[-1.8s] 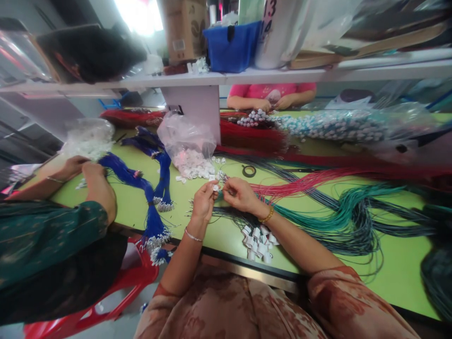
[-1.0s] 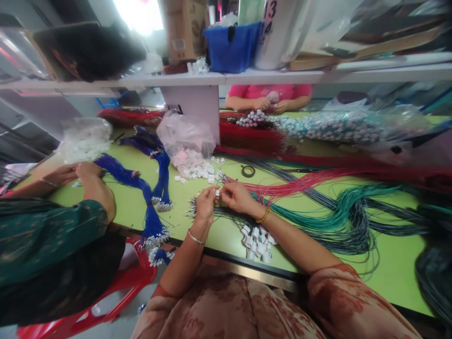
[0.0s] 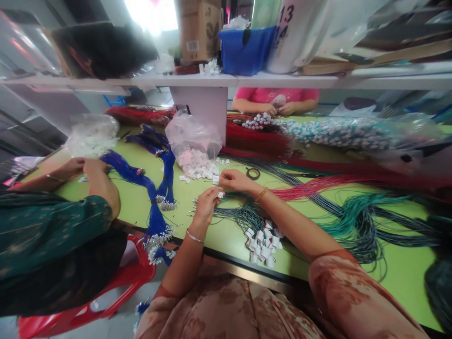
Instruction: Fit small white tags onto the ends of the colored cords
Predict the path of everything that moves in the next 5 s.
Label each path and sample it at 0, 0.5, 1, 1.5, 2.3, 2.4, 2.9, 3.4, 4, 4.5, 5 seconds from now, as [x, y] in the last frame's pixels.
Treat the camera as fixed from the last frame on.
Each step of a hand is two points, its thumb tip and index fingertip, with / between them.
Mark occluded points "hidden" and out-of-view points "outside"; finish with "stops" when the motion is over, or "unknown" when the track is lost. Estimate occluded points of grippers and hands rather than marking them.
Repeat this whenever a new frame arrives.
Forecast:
small white tag: [220, 195] [218, 194] [218, 192] [223, 193] [226, 196] [226, 196] [229, 196] [233, 190] [236, 193] [269, 213] hidden
thin green cord: [218, 184] [214, 184] [224, 192] [227, 193] [235, 195] [236, 195] [240, 195] hidden hidden hidden hidden
thin red cord: hidden hidden hidden hidden [235, 182] [235, 183] [240, 179] [238, 186] [240, 192] [275, 212] hidden
left hand: [221, 190]/[222, 190] [218, 189]/[218, 188] [217, 188]/[217, 188] [224, 191]/[222, 191] [227, 193]/[227, 193] [228, 193]/[228, 193] [231, 192]/[231, 192] [233, 186]/[233, 185] [239, 189]/[239, 188] [267, 216]/[273, 212] [226, 197]/[226, 195]
right hand: [221, 182]/[224, 184] [214, 182]/[215, 183] [229, 194]/[228, 194] [230, 197]/[230, 198] [240, 184]/[240, 186] [241, 183]/[241, 186] [243, 177]/[243, 180] [242, 191]/[244, 194] [241, 192]/[243, 197] [250, 180]/[250, 185] [222, 212]/[223, 213]

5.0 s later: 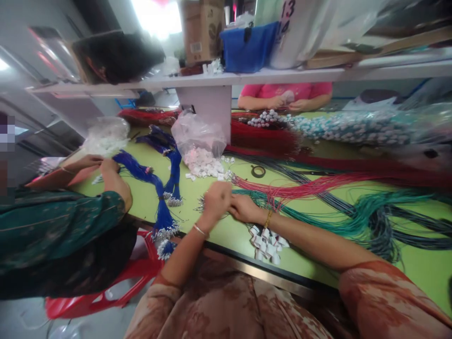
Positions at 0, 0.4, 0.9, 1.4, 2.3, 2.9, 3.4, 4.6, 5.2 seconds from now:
small white tag: hidden hidden [196, 170] [218, 183] [220, 188] [220, 191] [218, 188] [228, 191] [229, 192]
thin black cord: hidden hidden [216, 191] [225, 184] [225, 189] hidden hidden hidden hidden
thin green cord: hidden hidden hidden hidden hidden [227, 181] [223, 185] [238, 192] [239, 192]
left hand: [230, 194]/[230, 192] [198, 180]/[198, 176] [196, 169]/[194, 167] [216, 179]/[218, 182] [220, 183]/[219, 187] [221, 186]/[221, 189] [217, 182]/[218, 183] [229, 187]/[229, 186] [230, 186]/[230, 186]
right hand: [227, 209]/[227, 210] [229, 206]/[232, 210] [217, 193]/[222, 195] [229, 188]/[230, 189] [229, 184]/[231, 190] [229, 182]/[231, 183] [225, 183]/[225, 186] [237, 182]/[238, 187] [245, 176]/[245, 180]

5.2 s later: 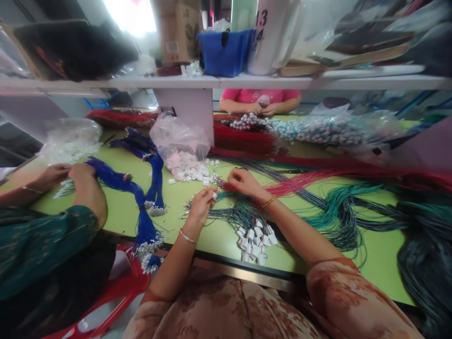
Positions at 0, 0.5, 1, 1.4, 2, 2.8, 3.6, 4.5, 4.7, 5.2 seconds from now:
small white tag: [215, 196] [220, 190] [224, 193] hidden hidden hidden hidden hidden hidden hidden
small white tag: hidden hidden hidden hidden hidden [179, 178] [204, 186] [203, 192] [201, 195] [210, 198]
thin red cord: [226, 182] [226, 186] [228, 193] [231, 193] hidden hidden hidden hidden hidden hidden
thin black cord: hidden hidden hidden hidden hidden [213, 208] [211, 185] [211, 192] hidden hidden
left hand: [215, 190]/[216, 190] [221, 184]/[222, 184] [225, 188]/[226, 187] unknown
right hand: [230, 179]/[230, 183] [231, 188]/[234, 194] [229, 192]/[232, 197] [233, 188]/[235, 194] [212, 215]/[215, 213] [217, 207]/[222, 211] [213, 188]/[218, 193] [215, 186]/[216, 192] [221, 193]/[222, 194] [215, 182]/[219, 185]

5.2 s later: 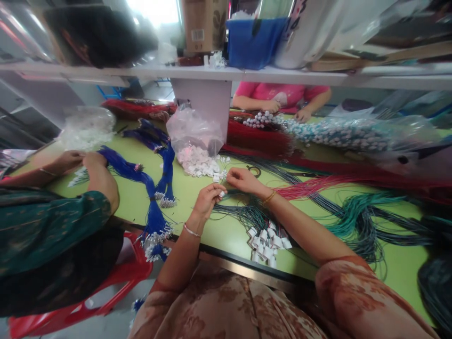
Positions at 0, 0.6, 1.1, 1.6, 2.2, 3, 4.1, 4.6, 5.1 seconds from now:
small white tag: [222, 194] [216, 186] [223, 186] [229, 192] [232, 194] [232, 195] [231, 188] [237, 192] hidden
thin green cord: [225, 181] [224, 186] [227, 187] [240, 192] [242, 192] [242, 192] hidden hidden hidden
thin red cord: hidden hidden hidden hidden [239, 182] [235, 179] [235, 186] [241, 191] hidden
left hand: [222, 191]/[224, 190] [216, 183]/[216, 181] [223, 185]/[220, 184] [230, 189]/[229, 188] [234, 193]/[232, 192] [234, 193]/[232, 192] [231, 184]/[231, 185] [239, 191]/[240, 191] [251, 206]/[253, 204]
right hand: [228, 178]/[231, 182] [227, 187]/[230, 191] [227, 187]/[231, 192] [239, 173]/[238, 176] [244, 179]/[244, 182] [240, 175]/[240, 178] [238, 191]/[240, 194] [243, 188]/[244, 192] unknown

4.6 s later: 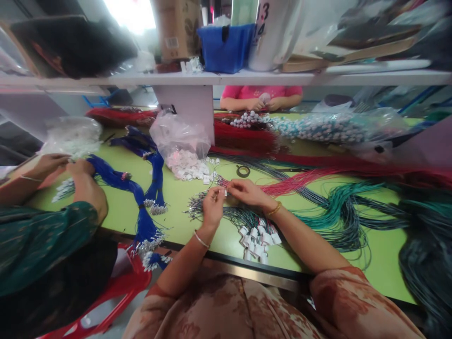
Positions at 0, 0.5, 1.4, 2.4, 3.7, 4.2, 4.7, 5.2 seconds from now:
small white tag: hidden hidden [178, 174] [204, 185] [207, 189] [200, 193] [198, 192] [204, 191]
thin black cord: hidden hidden [194, 193] [208, 185] [210, 190] hidden hidden hidden
thin green cord: hidden hidden hidden hidden hidden [211, 200] [217, 186] [197, 177]
left hand: [227, 192]/[228, 191] [239, 206]/[241, 204] [180, 172]/[178, 172] [206, 184]/[205, 182] [208, 186]/[209, 185] [199, 190]/[200, 190] [197, 189]/[199, 189] [203, 188]/[205, 188]

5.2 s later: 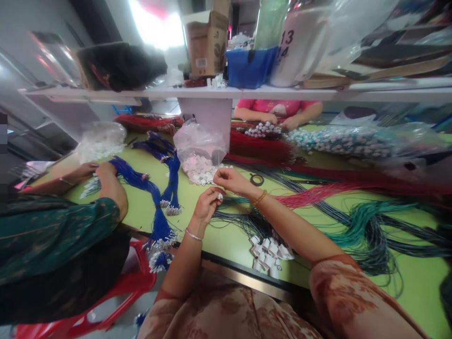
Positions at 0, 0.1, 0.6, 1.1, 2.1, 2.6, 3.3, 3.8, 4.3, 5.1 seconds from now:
small white tag: [220, 196] [220, 196] [222, 193] [224, 192] [234, 198] [234, 200] [236, 201] [234, 198] [233, 197] [237, 199]
thin green cord: [214, 182] [213, 183] [228, 192] [230, 191] [237, 198] [244, 200] [245, 201] [243, 199] hidden hidden
left hand: [220, 193]/[221, 193] [219, 193]/[221, 192] [221, 191]/[222, 189] [225, 191]/[223, 189] [236, 196]/[235, 193] [236, 197]/[236, 194] [237, 198]/[238, 196] [235, 195]/[235, 193] [233, 194]/[232, 193] [237, 196]/[237, 194]
right hand: [215, 182]/[218, 184] [215, 182]/[217, 184] [231, 192]/[233, 195] [235, 192]/[236, 196] [236, 199]/[240, 204] [247, 189]/[247, 191] [245, 190]/[246, 191] [243, 186]/[243, 188] [240, 199]/[241, 202] [241, 201]/[243, 205]

